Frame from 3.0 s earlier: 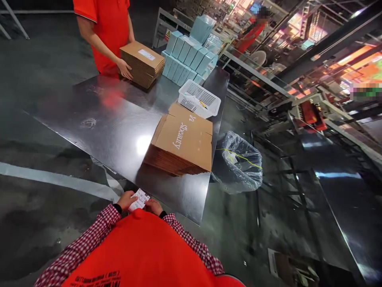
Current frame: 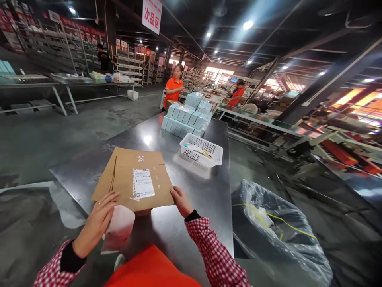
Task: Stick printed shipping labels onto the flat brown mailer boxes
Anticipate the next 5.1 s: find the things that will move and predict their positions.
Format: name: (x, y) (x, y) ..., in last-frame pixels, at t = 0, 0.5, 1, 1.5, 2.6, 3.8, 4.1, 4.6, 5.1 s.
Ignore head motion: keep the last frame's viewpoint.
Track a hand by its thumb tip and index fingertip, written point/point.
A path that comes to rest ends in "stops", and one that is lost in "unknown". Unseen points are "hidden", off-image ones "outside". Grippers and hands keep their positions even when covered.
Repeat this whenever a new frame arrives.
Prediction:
long white label backing strip: (119, 227) (109, 240) (115, 247) (99, 237) (108, 220) (106, 215) (92, 218) (114, 215) (112, 219)
flat brown mailer box: (138, 179) (182, 167) (194, 187) (194, 187) (194, 187) hidden hidden hidden hidden
white printed shipping label: (143, 183) (181, 169) (191, 186) (191, 186) (191, 186) hidden hidden hidden hidden
white printed shipping label: hidden hidden hidden (111, 225) (136, 180) (192, 183) stops
white printed shipping label: hidden hidden hidden hidden hidden hidden hidden (113, 211) (126, 202)
left hand: (112, 210)/(119, 206) (94, 229)/(104, 220) (95, 242)/(105, 225) (104, 234)/(103, 224) (110, 211)/(115, 209) (97, 211)/(108, 204) (79, 200)/(88, 195) (116, 215)/(119, 208) (111, 217)/(116, 211)
right hand: (169, 188)/(166, 190) (210, 189)/(207, 188) (126, 274)/(120, 247) (110, 237)/(110, 223) (133, 174)/(137, 164) (166, 192)/(165, 177) (105, 232)/(103, 228) (121, 214)/(125, 211) (146, 191)/(144, 192)

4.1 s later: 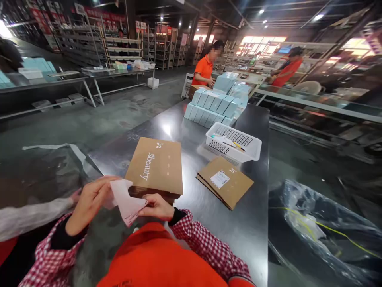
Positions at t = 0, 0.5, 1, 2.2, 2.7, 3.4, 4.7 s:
long white label backing strip: (125, 201) (143, 201) (141, 204) (153, 202) (144, 203) (145, 210) (139, 209)
flat brown mailer box: (156, 164) (156, 164) (156, 164) (156, 164) (157, 167) (225, 177) (225, 177)
white printed shipping label: hidden (153, 199) (162, 194) (160, 171) (159, 171) (222, 175) (222, 175)
left hand: (114, 184)/(121, 181) (146, 202)/(148, 196) (140, 202)/(144, 197) (143, 199)/(142, 200) (134, 196)/(133, 195) (133, 209)/(134, 207) (137, 206)/(138, 193)
right hand: (137, 215)/(135, 211) (149, 200)/(152, 199) (174, 183)/(170, 183) (164, 159)/(168, 152) (186, 174)/(184, 173) (177, 211)/(168, 183) (151, 206)/(149, 207)

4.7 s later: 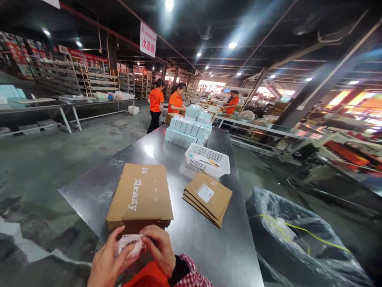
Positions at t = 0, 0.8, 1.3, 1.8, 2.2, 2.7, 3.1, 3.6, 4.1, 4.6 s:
long white label backing strip: (128, 249) (132, 249) (128, 240) (124, 239) (111, 268) (80, 250) (100, 251) (111, 241) (120, 249) (120, 249)
flat brown mailer box: (141, 192) (141, 192) (139, 195) (209, 190) (209, 196) stops
white printed shipping label: (130, 244) (143, 197) (142, 199) (207, 190) (206, 195) stops
white printed shipping label: hidden hidden hidden hidden hidden (98, 237) (102, 233) (113, 225) (141, 189) (139, 186)
left hand: (125, 245)/(125, 229) (124, 234)/(125, 235) (109, 238)/(114, 235) (109, 242)/(115, 233) (87, 269)/(100, 262) (33, 274)/(35, 252) (101, 237)/(95, 231) (115, 238)/(115, 241) (112, 239)/(118, 237) (115, 236)/(119, 234)
right hand: (142, 241)/(139, 243) (137, 195)/(145, 180) (163, 200)/(169, 203) (216, 196)/(221, 198) (131, 279)/(105, 232) (106, 240)/(103, 241) (112, 247)/(109, 241) (134, 222)/(131, 223) (144, 189)/(148, 180) (132, 198)/(136, 185)

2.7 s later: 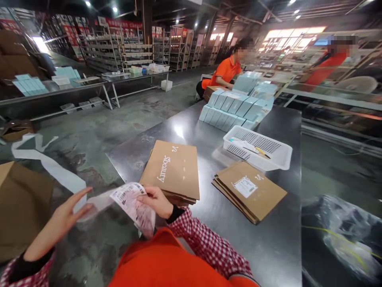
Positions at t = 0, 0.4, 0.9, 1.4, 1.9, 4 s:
long white label backing strip: (119, 201) (133, 206) (141, 202) (149, 209) (149, 209) (152, 190)
white printed shipping label: (130, 198) (133, 195) (143, 192) (170, 165) (169, 162) (250, 174)
left hand: (92, 206)/(93, 193) (134, 196)/(130, 191) (145, 201)/(144, 203) (142, 200)/(147, 200) (145, 198)/(148, 198) (139, 194)/(144, 192)
right hand: (137, 200)/(136, 200) (142, 207)/(140, 201) (162, 193)/(159, 193) (172, 166)/(177, 158) (161, 172)/(164, 161) (189, 166)/(184, 167)

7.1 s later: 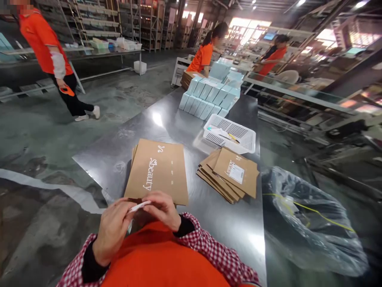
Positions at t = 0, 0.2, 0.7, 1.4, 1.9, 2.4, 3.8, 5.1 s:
long white label backing strip: (134, 210) (133, 211) (146, 210) (141, 214) (148, 215) (137, 215) (98, 248) (132, 220)
flat brown mailer box: (158, 171) (158, 171) (158, 171) (156, 174) (164, 176) (232, 167) (228, 171) (228, 171)
white printed shipping label: (140, 206) (141, 208) (161, 174) (157, 176) (165, 177) (226, 166) (224, 169) (224, 169)
white printed shipping label: hidden hidden hidden hidden hidden hidden (104, 227) (149, 178)
left hand: (133, 208)/(137, 206) (139, 212)/(135, 206) (130, 217)/(137, 213) (128, 209)/(132, 206) (134, 213)/(136, 209) (116, 220)/(124, 213) (88, 250)/(83, 231) (122, 213)/(126, 213)
right hand: (144, 208)/(142, 199) (157, 200)/(153, 201) (162, 169)/(164, 164) (182, 167)/(186, 165) (196, 181)/(193, 184) (234, 176)/(234, 175) (105, 236)/(102, 226) (142, 178)/(145, 165)

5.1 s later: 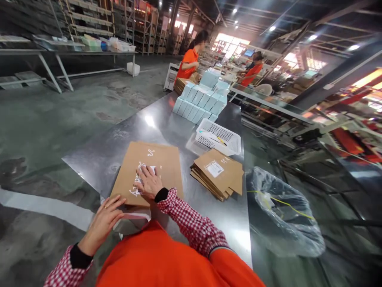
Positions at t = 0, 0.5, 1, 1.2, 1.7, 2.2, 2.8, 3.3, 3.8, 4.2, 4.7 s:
long white label backing strip: (133, 221) (138, 220) (146, 218) (138, 213) (125, 221) (143, 218) (134, 215) (139, 217) (149, 215) (128, 218) (134, 206)
flat brown mailer box: (148, 173) (150, 177) (202, 172) (225, 170) (225, 170) (225, 170) (225, 170) (225, 170) hidden hidden hidden
flat brown mailer box: hidden hidden (155, 172) (155, 172) (155, 172) (155, 172) (155, 172) (160, 175) (233, 178) (228, 176) (228, 176)
white printed shipping label: (146, 179) (153, 179) (200, 172) (221, 169) (221, 169) (221, 169) (221, 169) (221, 169) hidden hidden hidden
white printed shipping label: hidden hidden hidden hidden (133, 220) (167, 169) (157, 173) (169, 180) (229, 178) (223, 177) (223, 177)
left hand: (122, 214)/(125, 214) (122, 215)/(125, 213) (124, 214)/(130, 209) (111, 210)/(117, 205) (127, 222)/(125, 209) (124, 220)/(127, 217) (132, 209)/(134, 210) (135, 214)/(136, 211) (140, 211)/(146, 209) (121, 208)/(118, 187) (137, 204)/(132, 193)
right hand: (141, 178)/(144, 165) (180, 187)/(184, 177) unknown

